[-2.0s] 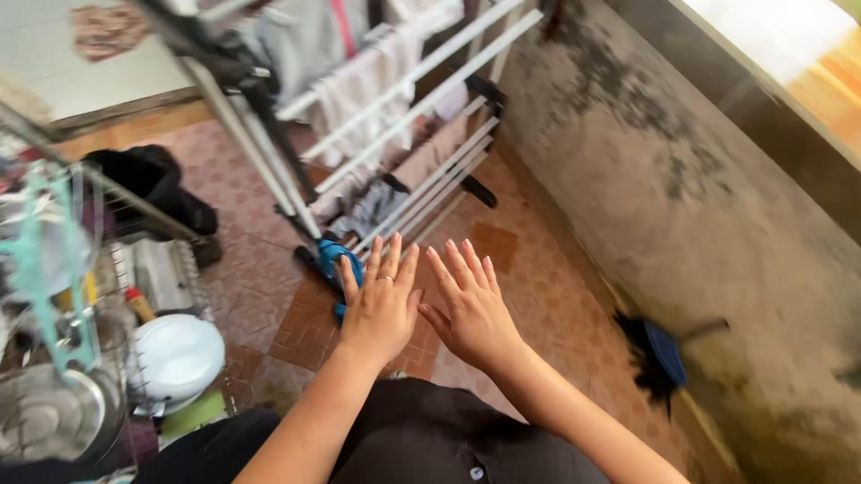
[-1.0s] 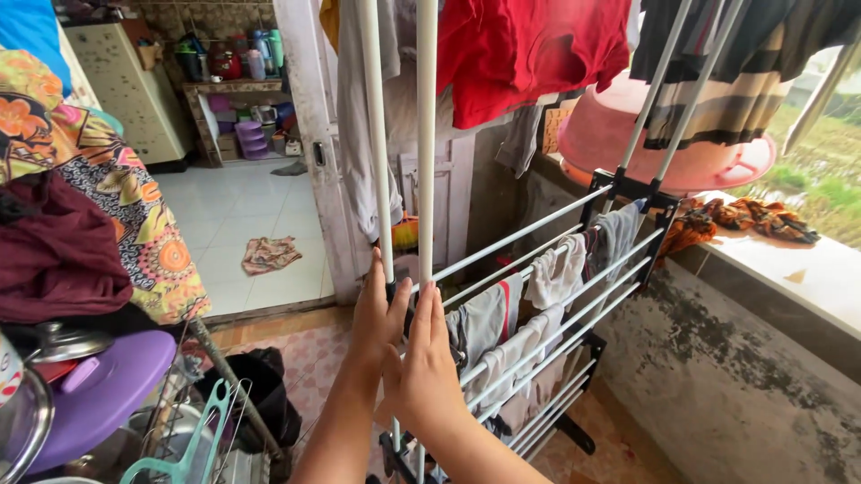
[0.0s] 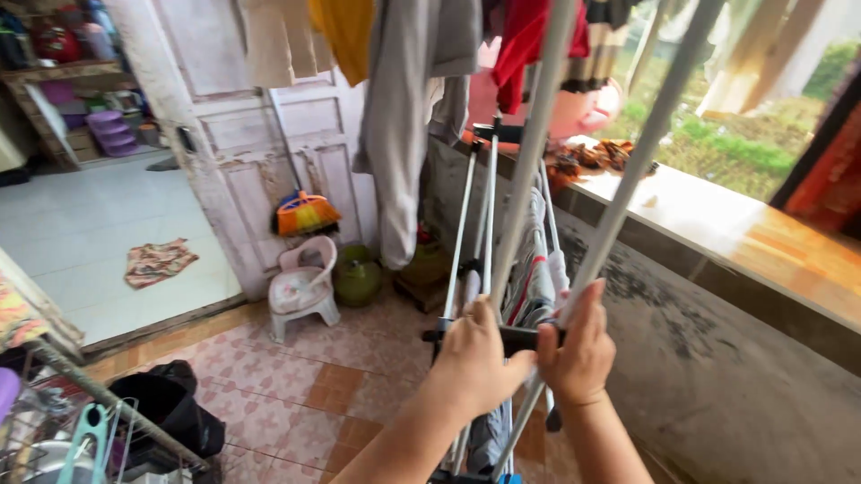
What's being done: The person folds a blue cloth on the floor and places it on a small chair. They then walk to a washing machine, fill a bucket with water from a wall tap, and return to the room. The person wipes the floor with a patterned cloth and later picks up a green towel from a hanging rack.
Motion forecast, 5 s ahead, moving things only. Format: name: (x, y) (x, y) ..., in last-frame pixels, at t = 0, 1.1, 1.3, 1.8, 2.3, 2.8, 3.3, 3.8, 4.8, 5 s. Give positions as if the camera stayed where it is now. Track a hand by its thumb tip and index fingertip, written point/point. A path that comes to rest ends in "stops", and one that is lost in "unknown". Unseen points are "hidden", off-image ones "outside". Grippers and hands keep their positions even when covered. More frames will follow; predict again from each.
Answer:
white and black drying rack: (509, 262) (669, 313) (663, 307) (671, 292) (697, 311) (697, 311) (697, 311) (668, 312) (637, 336) (652, 339)
left hand: (527, 352)/(487, 308) outside/(829, 350) (835, 419)/(788, 366) (767, 403)/(726, 361) (758, 411)/(748, 361) (703, 422)/(690, 368) (710, 437)/(689, 380) (778, 451)/(745, 381) (706, 464)/(711, 408) (724, 453)/(702, 390)
right hand: (549, 322)/(598, 282) (833, 372)/outside outside outside (780, 412)/(819, 363) (710, 429)/(741, 377) (807, 406)/outside (810, 390)/(850, 390) (753, 419)/(782, 416) (769, 420)/(775, 427)

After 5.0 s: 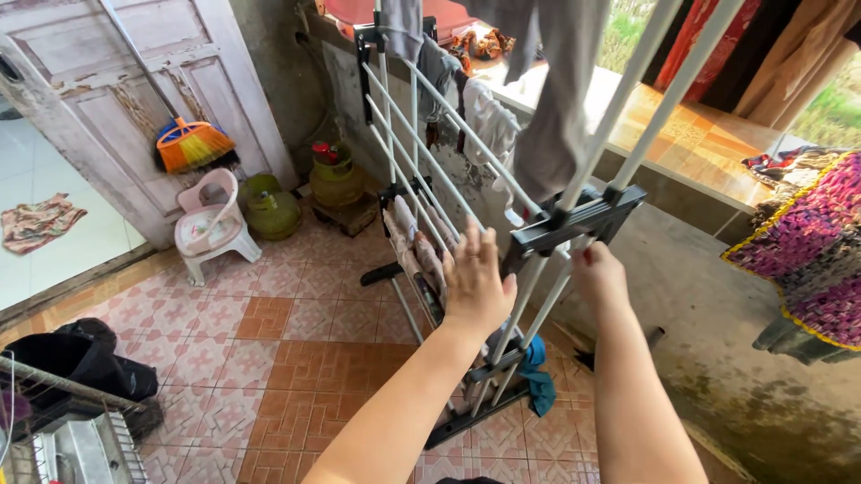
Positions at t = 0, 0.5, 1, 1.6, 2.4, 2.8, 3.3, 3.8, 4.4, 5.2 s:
white and black drying rack: (478, 202) (371, 197) (263, 220) (267, 181) (223, 104) (257, 98) (406, 122) (449, 133) (464, 125) (492, 107)
left hand: (511, 277)/(491, 229) (432, 232)/(346, 197) (45, 243)/outside (5, 145)/outside outside (5, 99)/outside (259, 73)/(192, 23) (428, 193)/(428, 137) (450, 191)/(458, 129) (485, 161)/(485, 111)
right hand: (573, 255)/(580, 260) (410, 328)/(414, 309) (209, 449)/(194, 424) (368, 130)/(373, 120) (378, 21)/(378, 30) (433, 30)/(439, 40) (625, 81)/(623, 99) (662, 107)/(653, 123) (676, 108)/(664, 129) (678, 87)/(674, 101)

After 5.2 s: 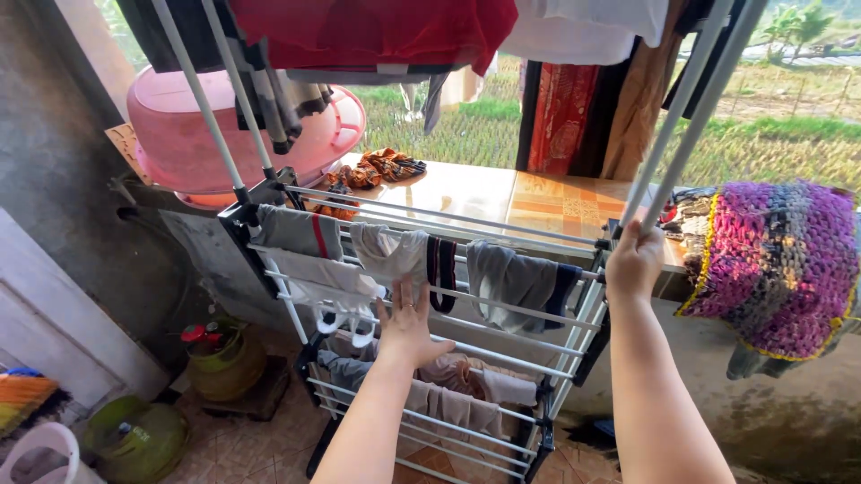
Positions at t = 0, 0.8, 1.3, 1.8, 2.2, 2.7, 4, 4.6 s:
white and black drying rack: (424, 269) (432, 416) stops
left hand: (453, 347)/(424, 283) (412, 459)/(411, 409) outside outside outside outside outside outside
right hand: (631, 223)/(625, 232) (425, 459)/(433, 412) outside outside outside outside outside outside

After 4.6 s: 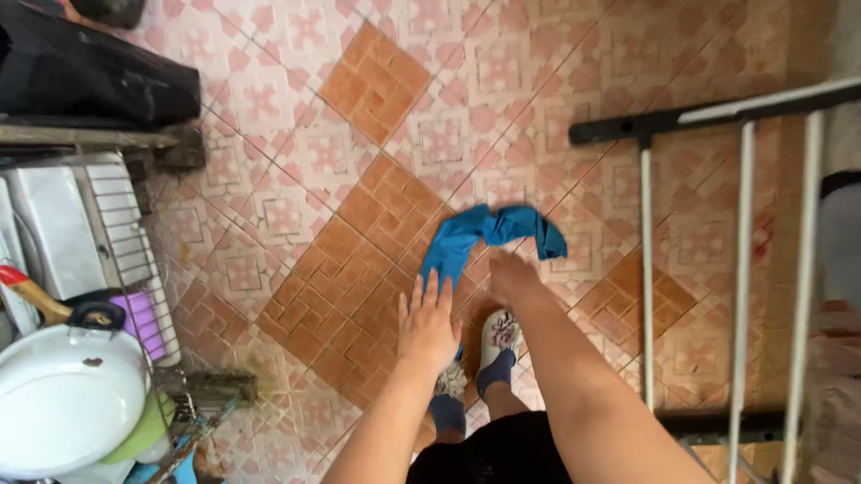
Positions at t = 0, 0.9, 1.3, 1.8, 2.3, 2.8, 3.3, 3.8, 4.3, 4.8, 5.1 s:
blue cloth: (474, 229) (460, 338) (465, 179) hidden hidden hidden outside stops
left hand: (457, 323)/(447, 281) (470, 333)/(470, 315) (273, 182)/(345, 90) unknown
right hand: (491, 283)/(491, 262) (492, 341)/(470, 334) unknown

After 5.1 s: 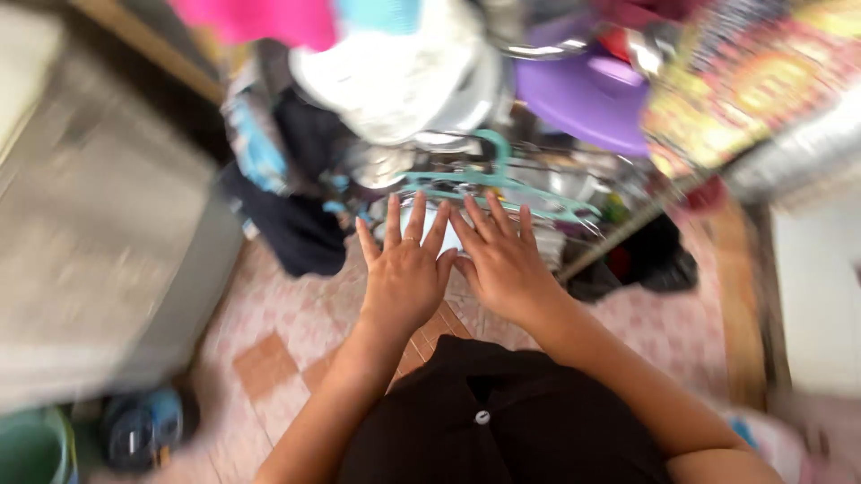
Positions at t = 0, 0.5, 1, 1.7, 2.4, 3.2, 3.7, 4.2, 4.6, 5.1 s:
left hand: (454, 253)/(446, 206) (605, 332)/(643, 282) outside outside outside (629, 357)/(661, 307) (304, 325)/(299, 270) outside outside outside
right hand: (457, 261)/(454, 212) (603, 341)/(649, 294) outside outside outside (636, 369)/(665, 314) (317, 332)/(309, 273) (17, 374)/outside outside outside

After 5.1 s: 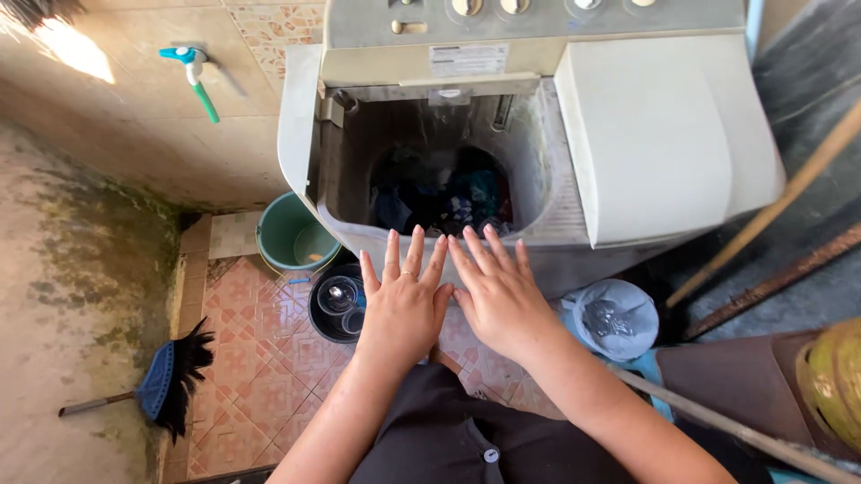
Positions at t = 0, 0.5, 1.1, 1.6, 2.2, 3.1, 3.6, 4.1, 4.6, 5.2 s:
left hand: (450, 287)/(444, 239) (406, 173)/(423, 132) (439, 99)/(434, 41) (451, 77)/(445, 21) (433, 139)/(427, 102) (416, 178)/(413, 141) (429, 193)/(413, 160) (428, 199)/(414, 165) (429, 198)/(414, 166) (349, 209)/(337, 169)
right hand: (459, 295)/(452, 241) (460, 168)/(430, 131) (458, 45)/(447, 4) (448, 10)/outside (444, 148)/(449, 114) (450, 179)/(452, 143) (435, 199)/(439, 164) (438, 201)/(444, 164) (438, 198)/(446, 163) (358, 206)/(339, 171)

